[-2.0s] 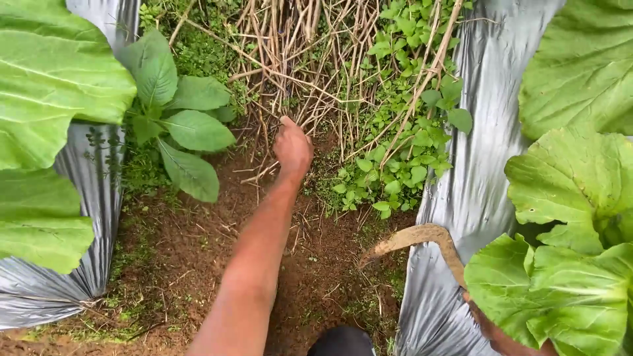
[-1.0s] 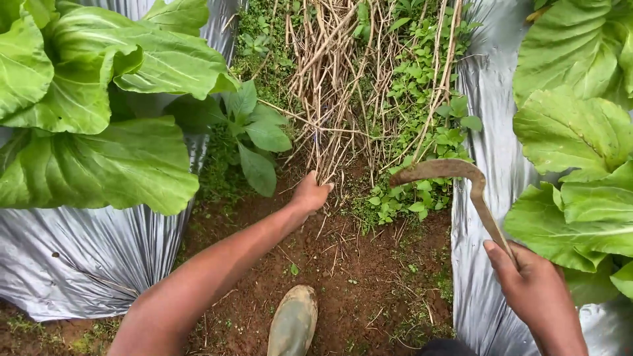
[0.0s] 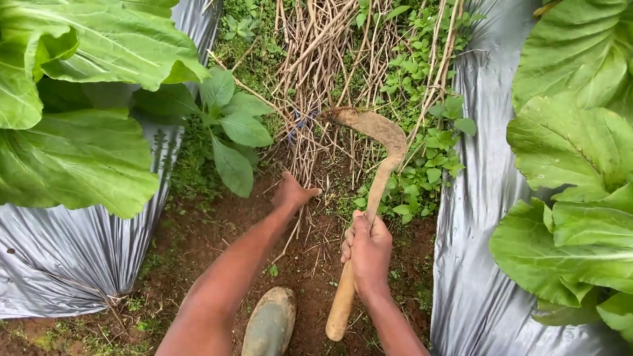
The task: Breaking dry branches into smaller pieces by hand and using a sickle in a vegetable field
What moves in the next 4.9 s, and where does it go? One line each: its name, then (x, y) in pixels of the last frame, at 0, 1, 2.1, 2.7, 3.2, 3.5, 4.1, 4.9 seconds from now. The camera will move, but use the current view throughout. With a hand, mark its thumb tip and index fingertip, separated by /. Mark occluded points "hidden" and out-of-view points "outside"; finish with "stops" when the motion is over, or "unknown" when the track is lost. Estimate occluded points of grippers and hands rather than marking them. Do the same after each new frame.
sickle with wooden handle: (375, 201) (348, 195) (380, 189) (313, 253) stops
bunch of thin dry twigs: (302, 173) (274, 176) (294, 199) (286, 195) (305, 204) (299, 211) (291, 206) (301, 207)
left hand: (317, 193)/(291, 181) (279, 192)/(271, 181) (273, 216)/(287, 201) (278, 209)/(277, 201) (299, 229)/(306, 200) (301, 232)/(291, 199) (279, 212)/(275, 212) (291, 210)/(290, 205)
right hand: (359, 216)/(351, 226) (334, 218)/(327, 227) (356, 207)/(348, 217) (318, 233)/(324, 207) (321, 212)/(313, 190) (328, 213)/(313, 203) (299, 222)/(302, 208) (328, 216)/(309, 208)

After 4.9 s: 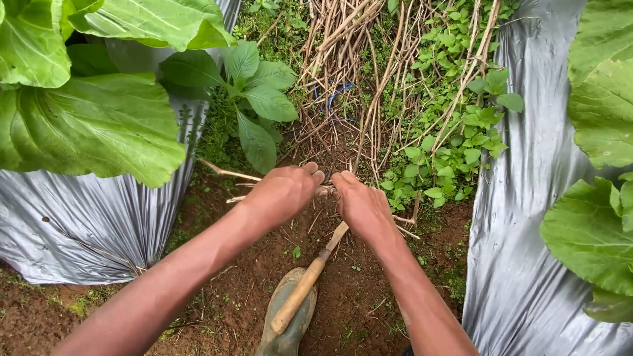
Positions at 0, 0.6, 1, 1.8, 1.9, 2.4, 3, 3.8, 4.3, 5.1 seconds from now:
bunch of thin dry twigs: (325, 188) (337, 177) (341, 175) (301, 167) (276, 175) (248, 214) (268, 216) (265, 212) (253, 219) (255, 235)
forked dry branch: hidden hidden (363, 113) (363, 113) (363, 113) (362, 137) (365, 130) (360, 127) (358, 126) (361, 119)
left hand: (316, 190)/(315, 186) (316, 175)/(319, 182) (332, 155)/(338, 166) (303, 149)/(288, 142) (277, 159)/(264, 150) (256, 221)/(243, 199) (288, 227)/(262, 189) (268, 228)/(259, 210) (251, 234)/(244, 217) (287, 215)/(270, 184)
right hand: (354, 199)/(334, 190) (356, 190)/(344, 171) (359, 167)/(353, 154) (329, 182)/(330, 163) (338, 182)/(333, 167) (362, 180)/(349, 176) (361, 181)/(348, 178) (358, 183)/(345, 180) (358, 184)/(343, 181) (365, 191)/(349, 182)

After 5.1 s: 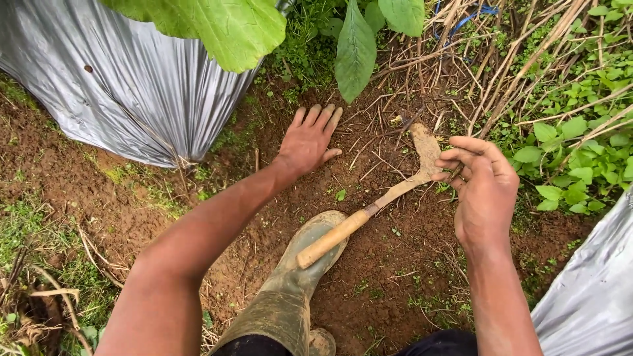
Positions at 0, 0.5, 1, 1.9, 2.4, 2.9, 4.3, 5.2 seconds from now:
bunch of thin dry twigs: (302, 158) (339, 118) (303, 141) (322, 157) stops
forked dry branch: (534, 59) (539, 68) (526, 71) (503, 61) (511, 54) (507, 57) (494, 79) (536, 42)
left hand: (343, 150)/(335, 108) (335, 126)/(339, 119) (306, 164)/(299, 132) (413, 130)/(411, 128) (405, 142)/(411, 140) (385, 139)/(388, 153) (290, 129)/(282, 123) (422, 139)/(425, 163)
right hand: (468, 158)/(454, 141) (468, 157)/(458, 136) (469, 151)/(534, 122) (407, 170)/(400, 159) (438, 161)/(427, 155) (427, 162)/(422, 151) (426, 151)/(414, 149) (467, 130)/(444, 127)

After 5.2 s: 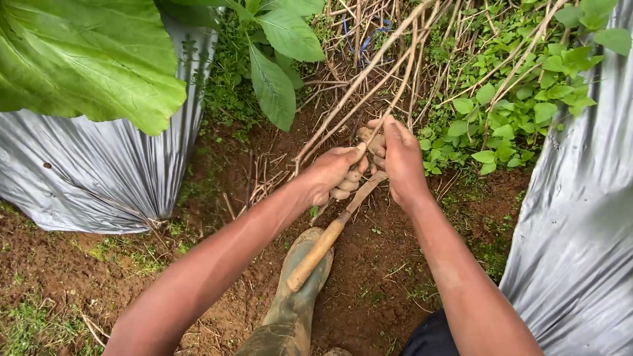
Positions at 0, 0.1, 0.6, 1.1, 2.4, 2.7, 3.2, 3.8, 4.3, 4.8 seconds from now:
forked dry branch: (401, 44) (407, 53) (401, 50) (392, 46) (373, 27) (358, 39) (384, 38) (410, 42) (325, 35) (316, 40)
short dry stick: hidden hidden hidden hidden hidden hidden hidden hidden (429, 41) (325, 154)
left hand: (356, 145)/(365, 166) (357, 151)/(361, 178) (340, 169)/(324, 183) (272, 160)/(272, 160) (299, 125)/(296, 137) (273, 126)/(264, 138) (319, 159)/(322, 156) (363, 182)/(359, 176) (288, 137)/(291, 140) (291, 114)/(290, 126)
right hand: (388, 127)/(371, 130) (389, 128)/(373, 132) (378, 133)/(368, 137) (380, 139)/(364, 119) (430, 106)/(409, 115) (447, 114)/(430, 125) (397, 121)/(380, 125) (396, 122)/(382, 119) (413, 105)/(398, 114) (332, 175)/(326, 178)

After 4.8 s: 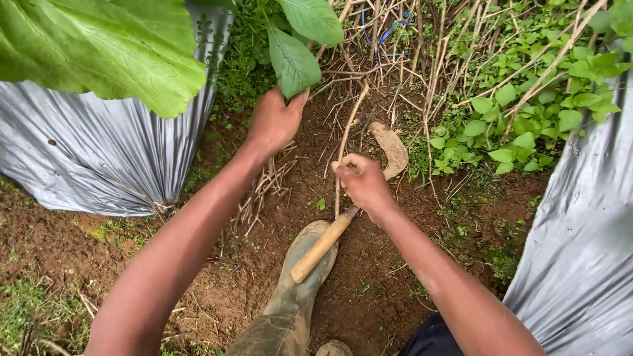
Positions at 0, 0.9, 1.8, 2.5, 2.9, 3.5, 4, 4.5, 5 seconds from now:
forked dry branch: (336, 25) (428, 56) (474, 37) (502, 35) (442, 29) stops
short dry stick: (343, 143) (275, 171) (275, 171) (275, 171) (275, 171) (275, 171) (275, 171) (275, 171) hidden
slender dry stick: hidden (400, 57) (293, 24) (429, 61) (417, 71) (371, 109) (374, 104) (375, 125) (271, 165)
left hand: (305, 100)/(303, 113) (352, 149)/(359, 149) (262, 60)/(267, 59) (354, 140)/(367, 143) (349, 112)/(357, 106) (363, 116)/(361, 101) (354, 108)/(361, 103) (385, 89)/(390, 93) (282, 137)/(285, 131)
right hand: (342, 166)/(336, 168) (369, 132)/(370, 129) (480, 115)/(464, 122) (466, 114)/(453, 106) (435, 95)/(468, 52) (384, 116)/(390, 109) (390, 120)/(385, 119) (386, 112)/(372, 112) (382, 136)/(366, 139)

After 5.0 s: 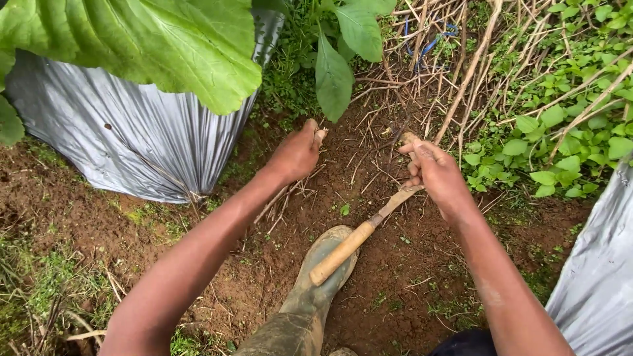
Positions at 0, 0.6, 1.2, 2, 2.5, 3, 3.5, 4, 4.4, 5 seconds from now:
long branching dry stalks: (603, 94) (603, 94) (618, 62) (521, 72) (513, 63) (518, 79) (522, 90) (502, 82) (496, 71) (512, 74)
left hand: (316, 141)/(318, 136) (327, 150)/(327, 143) (349, 162)/(351, 158) (391, 97)/(404, 115) (401, 119)/(408, 135) (387, 155)/(386, 164) (365, 126)/(376, 137) (312, 155)/(314, 161) (303, 155)/(301, 156) (368, 128)/(376, 124)
right hand: (417, 149)/(399, 151) (576, 114)/(597, 101) (545, 123)/(544, 124) (367, 182)/(364, 187) (446, 139)/(440, 123) (438, 123)/(449, 120) (425, 124)/(429, 130) (431, 114)/(441, 118) (435, 113)/(443, 112) (441, 134)/(449, 122)

